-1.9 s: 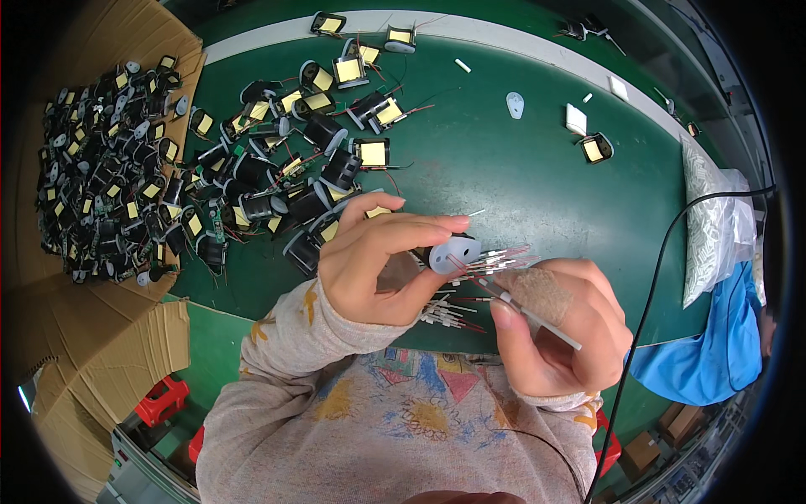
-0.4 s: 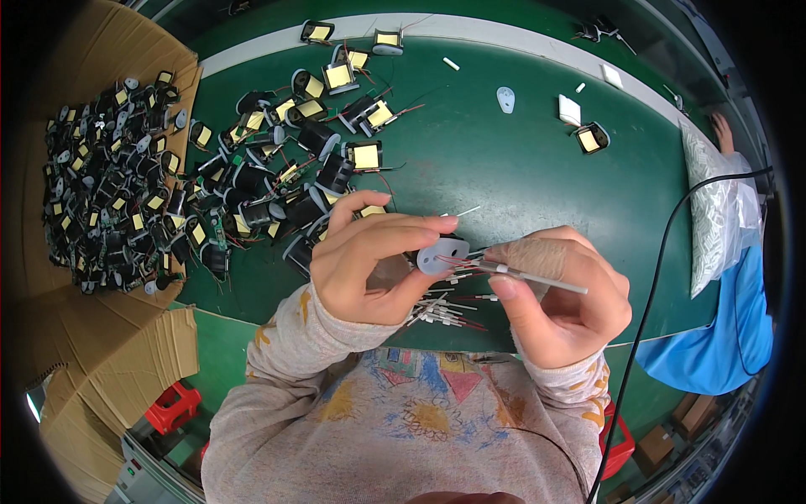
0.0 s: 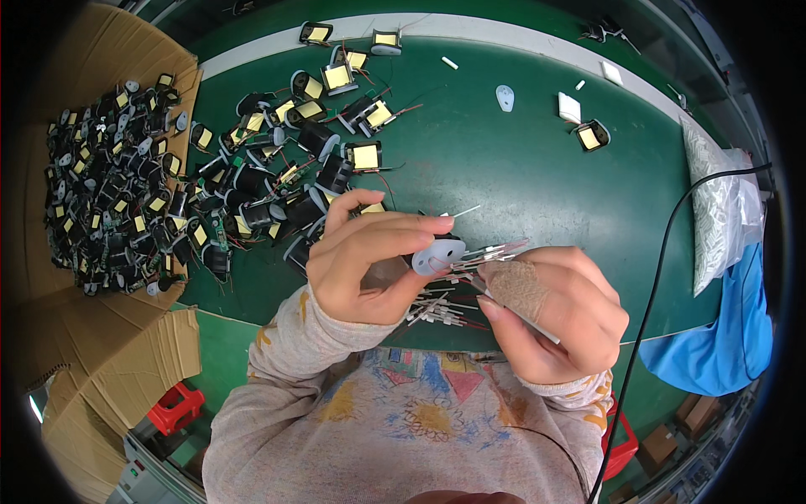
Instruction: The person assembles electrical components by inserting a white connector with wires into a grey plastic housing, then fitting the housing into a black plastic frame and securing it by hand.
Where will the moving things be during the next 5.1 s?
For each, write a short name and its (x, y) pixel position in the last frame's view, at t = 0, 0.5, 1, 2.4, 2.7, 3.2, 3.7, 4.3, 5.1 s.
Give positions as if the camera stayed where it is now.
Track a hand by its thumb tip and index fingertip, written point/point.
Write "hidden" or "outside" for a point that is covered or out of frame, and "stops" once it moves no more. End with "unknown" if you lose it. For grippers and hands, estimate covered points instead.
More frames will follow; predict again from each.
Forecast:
black component with grey cap: (436, 256) (441, 256) (442, 257) (420, 236) (463, 57) outside stops
black component with grey cap: (377, 117) (377, 117) (377, 117) (377, 117) (377, 117) (377, 117) (393, 105) (422, 187) (460, 287)
white connector with wires: (490, 294) (505, 281) (486, 281) (471, 242) (497, 59) outside stops
white connector with wires: (446, 215) (446, 215) (446, 215) (446, 215) (446, 215) (451, 211) (468, 189) (536, 200) (484, 256)
left hand: (445, 260)/(426, 239) (442, 256)/(429, 239) (443, 263)/(434, 237) (458, 235)/(440, 217) (476, 67)/(464, 53) (403, 66)/(399, 51) (393, 122)/(383, 109) (423, 224)/(420, 162) (454, 327)/(473, 274)
right hand: (485, 300)/(504, 287) (493, 287)/(506, 268) (490, 290)/(494, 273) (498, 219)/(486, 205) (542, 97)/(535, 76) (471, 225)/(459, 201) (479, 192)/(481, 179) (539, 201)/(558, 156) (496, 257)/(507, 227)

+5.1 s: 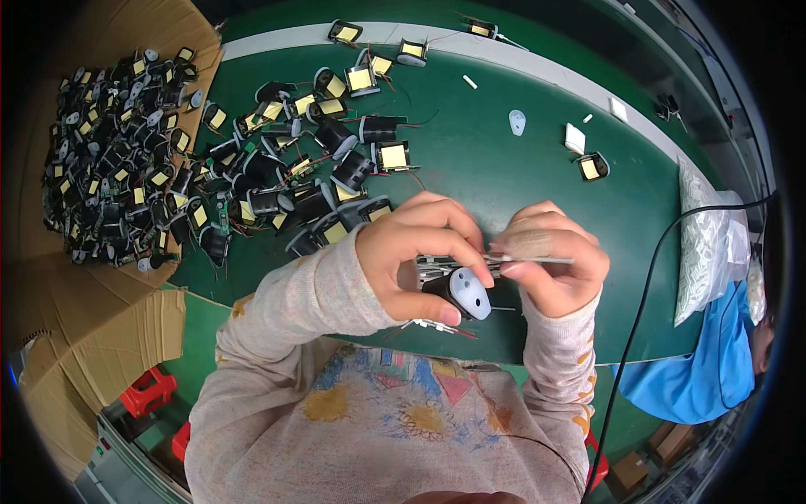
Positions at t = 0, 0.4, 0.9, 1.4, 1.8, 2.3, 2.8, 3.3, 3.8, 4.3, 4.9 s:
black component with grey cap: (462, 292) (451, 250) (445, 253) (445, 252) (445, 249) (443, 248) (443, 249) (446, 265) (452, 275) (454, 283) (504, 194)
white connector with wires: (506, 258) (542, 271) (500, 276) (483, 285) (487, 282) (485, 281) (479, 285) (460, 265) (482, 278) (488, 291) (530, 189)
left hand: (453, 330)/(476, 281) (449, 261)/(449, 222) (446, 269)/(441, 230) (442, 261)/(443, 229) (444, 261)/(442, 227) (433, 252)/(440, 228) (441, 258)/(440, 230) (445, 271)/(458, 242) (450, 301)/(442, 276) (455, 297)/(451, 279) (494, 191)/(497, 176)
right hand: (499, 267)/(512, 240) (528, 284)/(563, 264) (487, 300)/(518, 275) (485, 325)/(499, 281) (493, 308)/(502, 279) (491, 307)/(497, 278) (499, 337)/(496, 296) (470, 286)/(481, 265) (495, 332)/(500, 289) (493, 312)/(490, 288) (545, 192)/(533, 174)

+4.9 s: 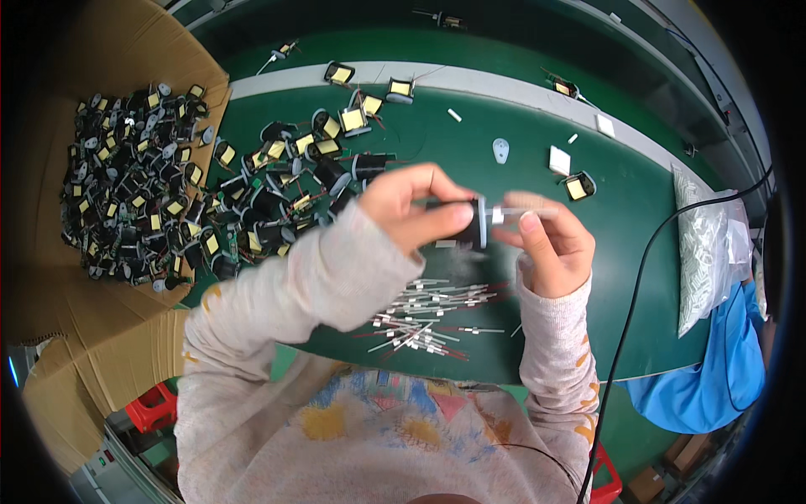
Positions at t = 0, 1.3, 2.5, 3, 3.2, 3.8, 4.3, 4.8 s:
black component with grey cap: (461, 222) hidden (567, 83) stops
black component with grey cap: (401, 89) (404, 222) (442, 307) (440, 282) (437, 281) stops
white connector with wires: (497, 215) hidden (579, 84) stops
white connector with wires: (520, 328) (536, 305) (496, 271) (495, 291) (484, 294) (464, 309) (466, 300) (468, 292)
left hand: (464, 220)/(469, 205) (404, 231)/(426, 209) (441, 340)/(459, 299) (447, 305)/(441, 259) (447, 304)/(442, 259) (448, 299)/(437, 260) stops
right hand: (517, 217)/(508, 201) (536, 311)/(538, 300) (494, 285)/(512, 263) (492, 298)/(516, 287) (479, 301)/(507, 290) (466, 324)/(475, 305) unknown

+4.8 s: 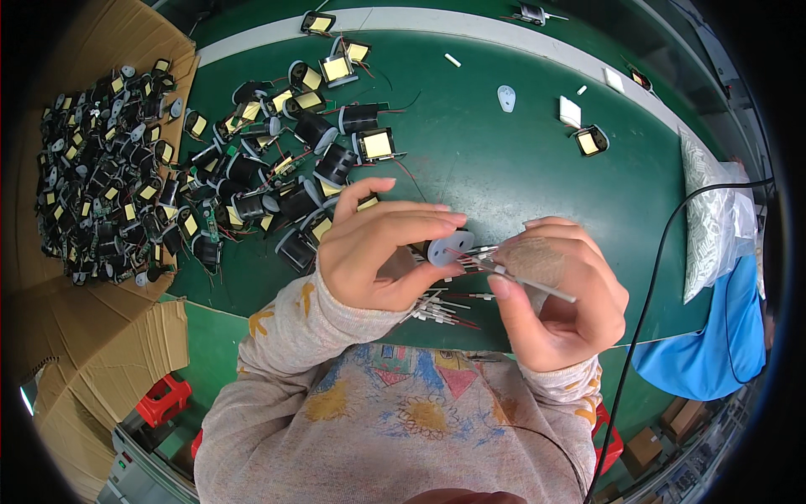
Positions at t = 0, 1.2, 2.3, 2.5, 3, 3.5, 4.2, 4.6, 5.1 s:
black component with grey cap: (447, 248) (440, 272) outside stops
black component with grey cap: (319, 23) (319, 23) (319, 23) (319, 23) (339, 71) (374, 158) (415, 230) (427, 226) (442, 237)
white connector with wires: (500, 270) (478, 276) outside stops
white connector with wires: hidden hidden hidden hidden (479, 249) (479, 254) (475, 245) (556, 218) (520, 288)
left hand: (459, 268)/(448, 225) (446, 292)/(432, 264) outside (313, 24)/(331, 9) (283, 1)/outside (392, 183)/(370, 174) (430, 269)/(394, 240) (439, 256)/(424, 202) (438, 259)/(431, 209)
right hand: (493, 273)/(515, 260) (498, 299)/(485, 256) (561, 158)/(576, 116) (566, 174)/(576, 130) (503, 247)/(498, 231) (494, 253)/(492, 247) (488, 250)/(471, 232) (541, 223)/(539, 210) (505, 289)/(520, 288)

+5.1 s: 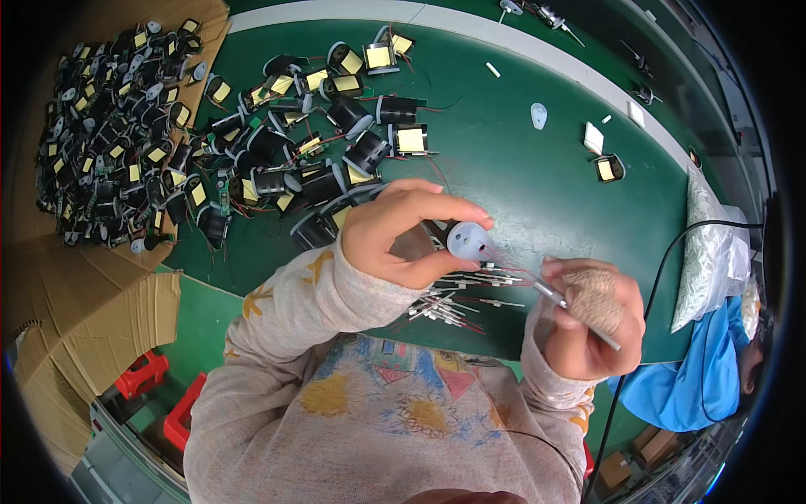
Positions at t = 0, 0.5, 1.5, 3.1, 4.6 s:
black component with grey cap: (466, 241) (461, 250) (450, 247) (455, 235) hidden
black component with grey cap: (409, 140) (409, 140) (409, 140) (409, 140) (443, 118)
white connector with wires: (557, 297) (538, 301) (510, 303) (506, 243) hidden
left hand: (464, 261)/(469, 212) (468, 272)/(469, 221) (463, 258)/(469, 223) (475, 253)/(466, 230) (427, 129)/(444, 99)
right hand: (535, 297)/(554, 297) (524, 310)/(538, 296) (510, 354)/(513, 301) (512, 251)/(512, 234) (481, 236)/(485, 229)

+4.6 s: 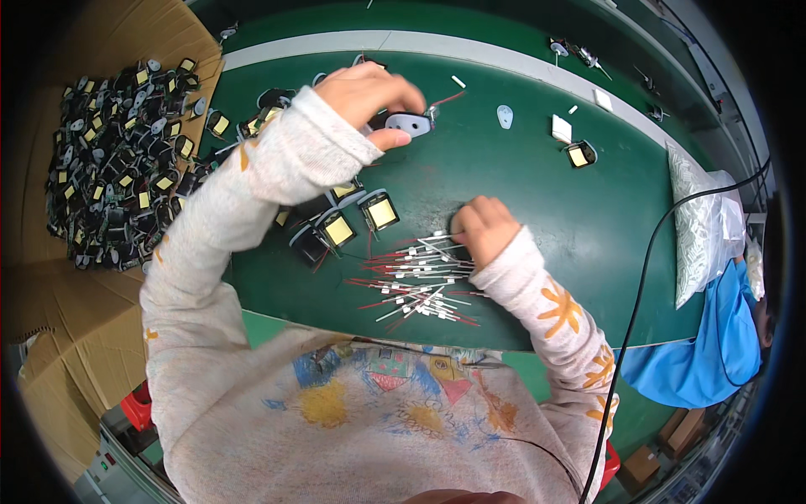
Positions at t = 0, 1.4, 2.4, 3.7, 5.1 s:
black component with grey cap: (405, 125) (447, 231) (445, 244) (438, 231) (437, 231)
white connector with wires: (438, 234) (557, 247) (521, 252) (490, 273) (485, 268)
left hand: (396, 138)/(407, 111) (447, 259)/(456, 204) (451, 267)/(451, 220) (436, 245)/(429, 209) (441, 247)/(431, 211)
right hand: (465, 234)/(466, 226) (539, 247)/(560, 239) (503, 256)/(533, 239) (473, 281)/(503, 264) (471, 278)/(505, 261)

